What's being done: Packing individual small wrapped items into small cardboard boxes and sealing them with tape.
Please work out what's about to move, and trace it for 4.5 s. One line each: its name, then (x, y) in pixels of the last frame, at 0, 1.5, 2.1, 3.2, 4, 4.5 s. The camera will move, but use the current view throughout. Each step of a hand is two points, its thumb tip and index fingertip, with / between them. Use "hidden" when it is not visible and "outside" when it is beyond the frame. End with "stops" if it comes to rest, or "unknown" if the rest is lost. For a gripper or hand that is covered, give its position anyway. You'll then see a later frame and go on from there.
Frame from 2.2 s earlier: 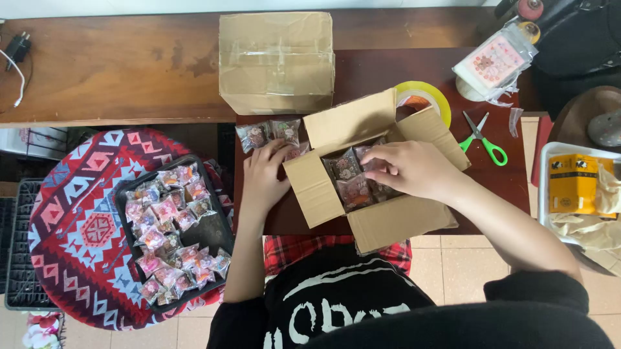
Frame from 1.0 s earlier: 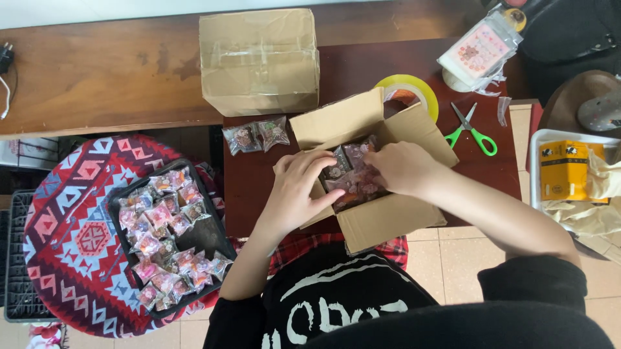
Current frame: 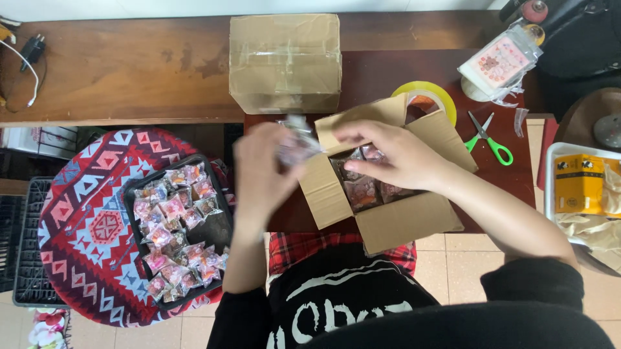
clear packet with brown and white item: (294, 150) (345, 153) stops
clear packet with green and brown item: (299, 133) (270, 142) (382, 151) (377, 140) stops
left hand: (302, 161)/(288, 138) (274, 159)/(259, 142) (358, 188)/(348, 148) (185, 215)/(175, 208) (204, 215)/(182, 205) (187, 218)/(175, 213)
right hand: (347, 167)/(338, 134) (382, 152)/(386, 146) (391, 150)/(398, 125) (263, 268)/(261, 260) (205, 209)/(194, 203) (198, 216)/(185, 205)

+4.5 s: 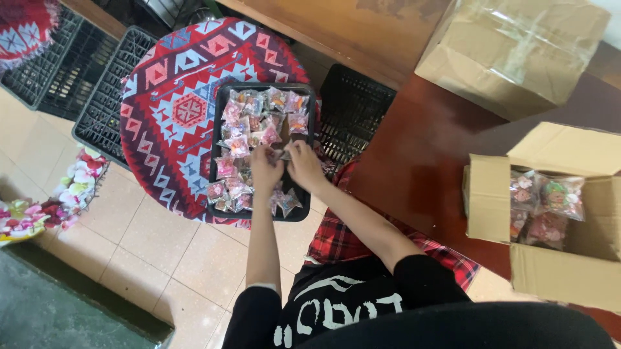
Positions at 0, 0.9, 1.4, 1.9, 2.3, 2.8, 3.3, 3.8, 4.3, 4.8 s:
clear packet with dark green item: (284, 153) (456, 146) stops
clear packet with bright pink item: hidden hidden (276, 156) (272, 152) (381, 169) (391, 162) stops
clear packet with light blue item: (287, 202) (287, 206) (287, 208) (281, 198) (412, 187) (426, 169) stops
clear packet with pink and orange item: hidden hidden hidden hidden hidden hidden hidden (265, 192) (356, 187) (516, 235)
clear packet with mauve item: hidden hidden hidden hidden hidden hidden hidden (281, 208) (401, 198) (416, 206)
left hand: (278, 159)/(271, 149) (325, 142)/(317, 130) (281, 164)/(264, 148) (280, 161)/(262, 148) (387, 182)/(373, 149) (312, 162)/(304, 148) (269, 193)/(252, 176) (270, 191)/(265, 180) (362, 198)/(346, 176) (481, 241)/(520, 205)
right hand: (292, 163)/(287, 147) (346, 221)/(340, 217) (288, 217)/(281, 196) (286, 203)/(286, 195) (405, 181)/(425, 179) (388, 190)/(394, 189) (283, 201)/(274, 184) (287, 216)/(282, 202) (398, 216)/(400, 203) outside/(536, 331)

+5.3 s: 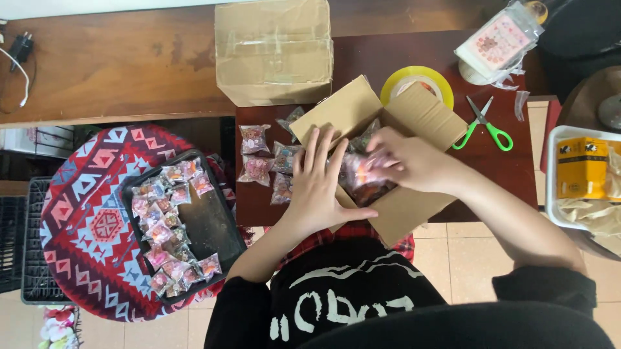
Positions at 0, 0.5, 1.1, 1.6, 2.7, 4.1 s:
small cardboard box with open flaps: (380, 160) (385, 164) (375, 161) (375, 161) (384, 172) (382, 164)
clear packet with bright pink item: (256, 170) (256, 170) (256, 170) (256, 170) (257, 168) (346, 160)
clear packet with pink and orange item: (367, 170) (361, 190) stops
clear packet with mauve item: (282, 189) (282, 189) (284, 185) (272, 186) (396, 174) hidden
left hand: (376, 216)/(340, 138) (368, 219)/(336, 127) (296, 190)/(281, 164) (283, 202)/(270, 188) (278, 180)/(245, 152) (277, 147)/(256, 121)
right hand: (373, 169)/(371, 149) (367, 191)/(361, 180) (385, 164)/(381, 149) (408, 168)/(401, 156) (393, 191)/(400, 187) (361, 176)/(350, 163)

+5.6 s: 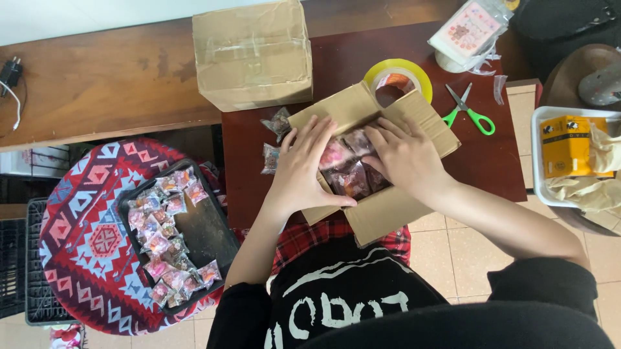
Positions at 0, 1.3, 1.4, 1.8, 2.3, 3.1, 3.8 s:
small cardboard box with open flaps: (369, 163) (365, 163) (365, 163) (365, 163) (365, 163) (365, 163) (369, 177)
clear packet with dark green item: (278, 123) (278, 123) (278, 123) (278, 123) (278, 123) (273, 129) (388, 176)
clear packet with light blue item: (272, 159) (272, 159) (280, 155) (248, 150) (360, 182) (355, 194) (355, 194)
left hand: (356, 205)/(332, 121) (278, 158)/(263, 139) (294, 170)/(270, 139) (262, 159)/(246, 137) (362, 205)/(357, 159) (273, 141)/(266, 120) (378, 211)/(389, 178)
right hand: (367, 157)/(368, 130) (370, 169)/(383, 160) (372, 165)/(381, 154) (387, 158)/(388, 145) (378, 176)/(374, 165) (408, 173)/(403, 156) (426, 165)/(427, 151)

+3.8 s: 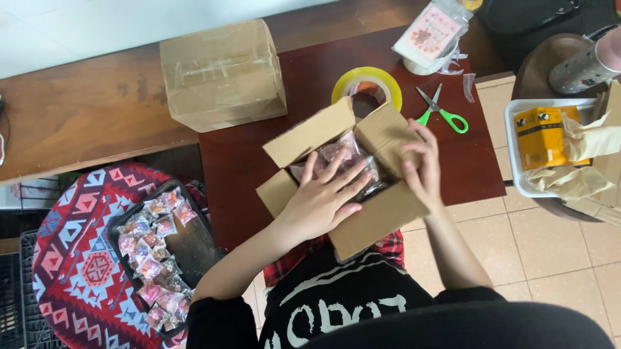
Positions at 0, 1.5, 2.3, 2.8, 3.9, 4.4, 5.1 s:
small cardboard box with open flaps: (347, 176) (327, 183) (326, 179) (328, 179) (319, 177) (308, 189) (311, 188)
clear packet with dark green item: (367, 174) (345, 187) (346, 183) hidden hidden hidden hidden
left hand: (361, 209)/(369, 176) (345, 238)/(343, 210) (285, 247)/(231, 191) (324, 227)/(312, 189) (314, 212)/(283, 184) (337, 225)/(318, 181) (324, 201)/(327, 180)
right hand: (402, 161)/(403, 147) (359, 191)/(359, 180) (423, 193)/(375, 147) (378, 180)/(357, 185) (372, 168)/(341, 172) (332, 189)/(327, 177) (374, 138)/(380, 113)

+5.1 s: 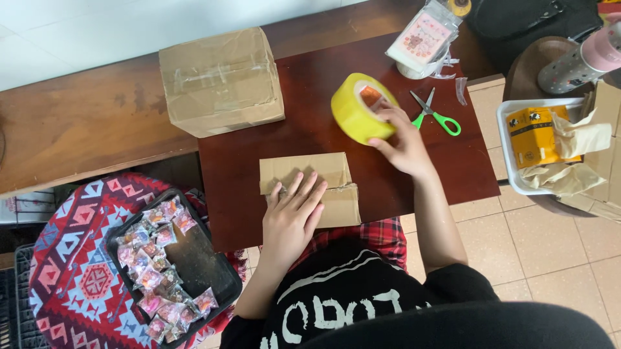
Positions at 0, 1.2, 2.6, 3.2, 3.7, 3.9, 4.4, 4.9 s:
yellow packing tape roll: (365, 109) (323, 140) (339, 156) (309, 163) stops
left hand: (322, 204)/(324, 183) (313, 190)/(282, 156) (339, 196)/(329, 174) (322, 199)/(320, 166) (297, 207)/(301, 192) (295, 207)/(300, 193) (286, 204)/(274, 200) (291, 206)/(283, 207)
right hand: (369, 142)/(374, 118) (375, 131)/(334, 131) (345, 206)/(342, 164) (336, 213)/(328, 182) (311, 208)/(317, 190) (309, 208)/(316, 191) (306, 208)/(316, 190) (302, 210)/(313, 190)

